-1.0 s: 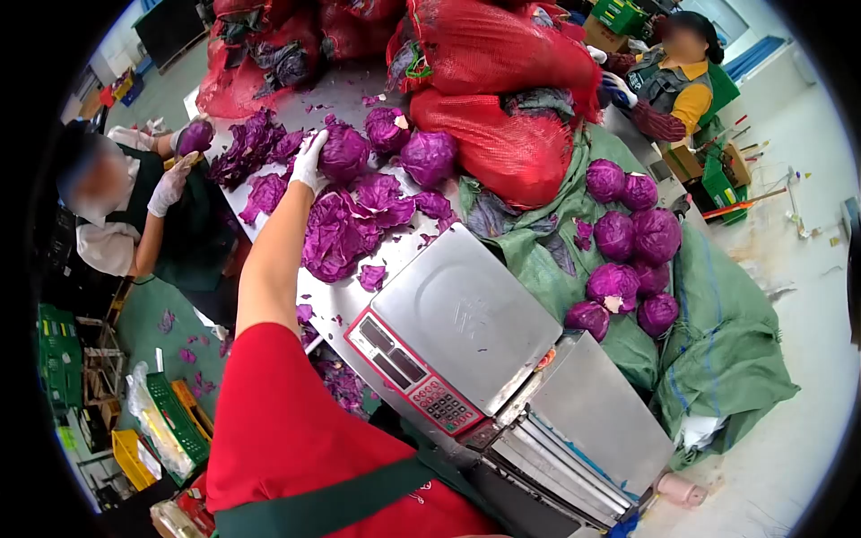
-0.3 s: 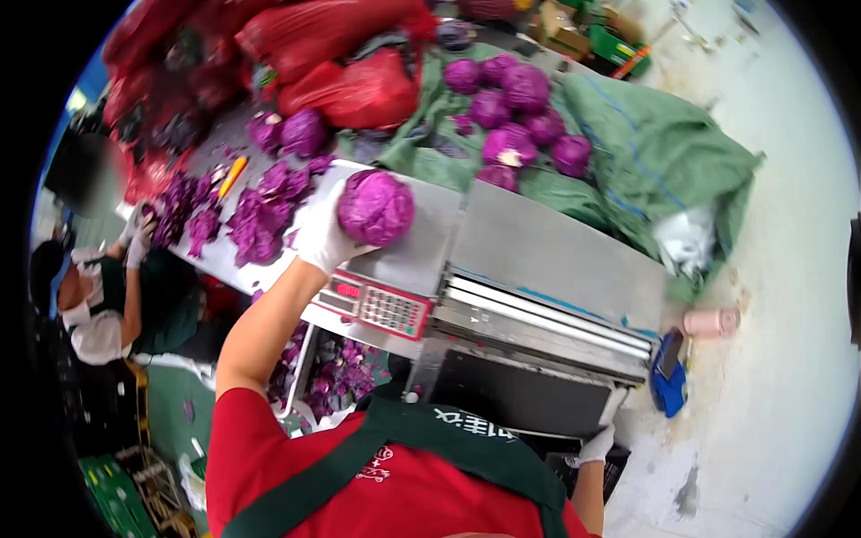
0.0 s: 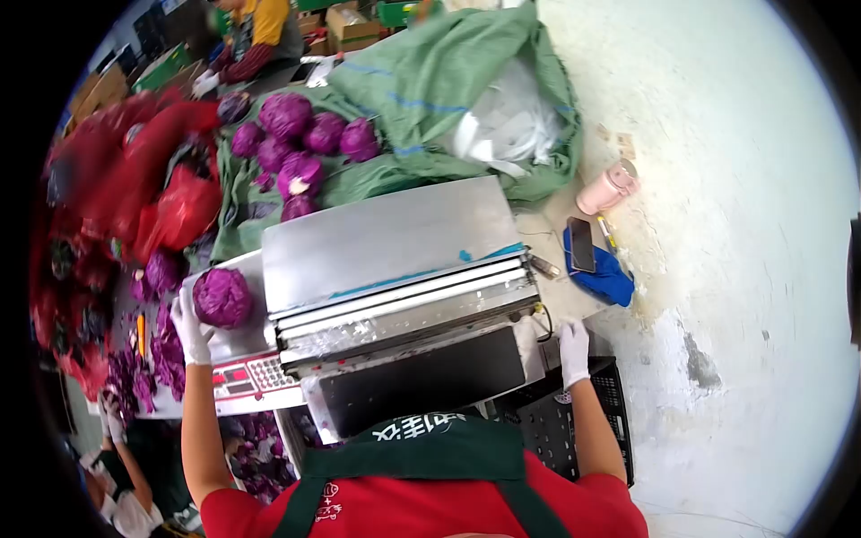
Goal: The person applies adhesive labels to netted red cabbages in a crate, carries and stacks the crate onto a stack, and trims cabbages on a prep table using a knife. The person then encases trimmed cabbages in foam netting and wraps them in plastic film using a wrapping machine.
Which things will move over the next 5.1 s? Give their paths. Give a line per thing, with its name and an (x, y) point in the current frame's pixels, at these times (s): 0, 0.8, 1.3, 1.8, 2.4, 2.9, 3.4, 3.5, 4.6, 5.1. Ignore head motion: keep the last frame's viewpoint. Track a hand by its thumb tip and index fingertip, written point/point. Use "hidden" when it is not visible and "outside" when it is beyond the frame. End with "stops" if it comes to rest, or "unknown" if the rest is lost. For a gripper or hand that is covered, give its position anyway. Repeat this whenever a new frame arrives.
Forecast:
red cabbage: (222, 297) (222, 297) (222, 297) (222, 297) (222, 297) (222, 297) (221, 347) (222, 361) (386, 265) (396, 237)
white foam net sleeve: hidden (526, 145) (391, 293) (415, 392) (303, 373) (206, 267) (229, 359) (230, 374) (388, 267) (397, 238)
left hand: (182, 288)/(181, 287) (279, 306)/(242, 276) (388, 340)/(383, 331) (335, 358)/(317, 330) (207, 342)/(211, 331) (170, 287)/(172, 295) (185, 340)/(208, 322) (186, 350)/(209, 333) (335, 250)/(350, 233) (360, 197)/(379, 211)
right hand: (563, 325)/(559, 322) (532, 181)/(532, 176) (405, 294)/(395, 260) (340, 370)/(345, 370) (235, 342)/(233, 327) (204, 225)/(227, 232) (197, 315)/(196, 313) (202, 325)/(200, 324) (420, 232)/(389, 237) (414, 182)/(400, 180)

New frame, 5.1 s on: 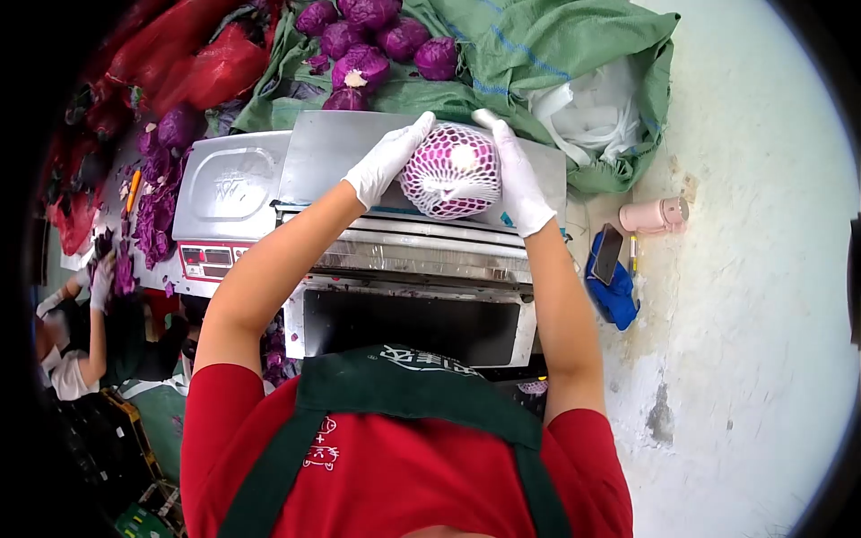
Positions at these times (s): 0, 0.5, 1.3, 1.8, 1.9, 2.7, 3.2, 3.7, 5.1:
red cabbage: (451, 171) (452, 177) (452, 177) (455, 279) (444, 324) (445, 353) (445, 357) (436, 373) (529, 421)
white foam net sleeve: (451, 172) (451, 179) (451, 179) (455, 279) (444, 324) (445, 352) (444, 356) (436, 373) (528, 420)
clear plastic wrap film: (410, 253) (410, 253) (462, 148) (437, 268) (427, 294) (419, 321) (432, 335) (436, 365) (517, 415)
left hand: (432, 115)/(443, 137) (302, 219)/(323, 191) (393, 215)/(409, 101) (423, 243)/(438, 274) (413, 272)/(437, 321) (373, 380)/(366, 363) (352, 372)/(364, 375) (420, 393)/(430, 373) (498, 404)/(497, 398)
right hand: (499, 125)/(479, 116) (553, 234)/(548, 200) (563, 159)/(555, 126) (487, 315)/(475, 249) (484, 354)/(461, 312) (514, 353)/(498, 363) (529, 341)/(512, 354) (451, 361)/(443, 367) (548, 428)/(542, 412)

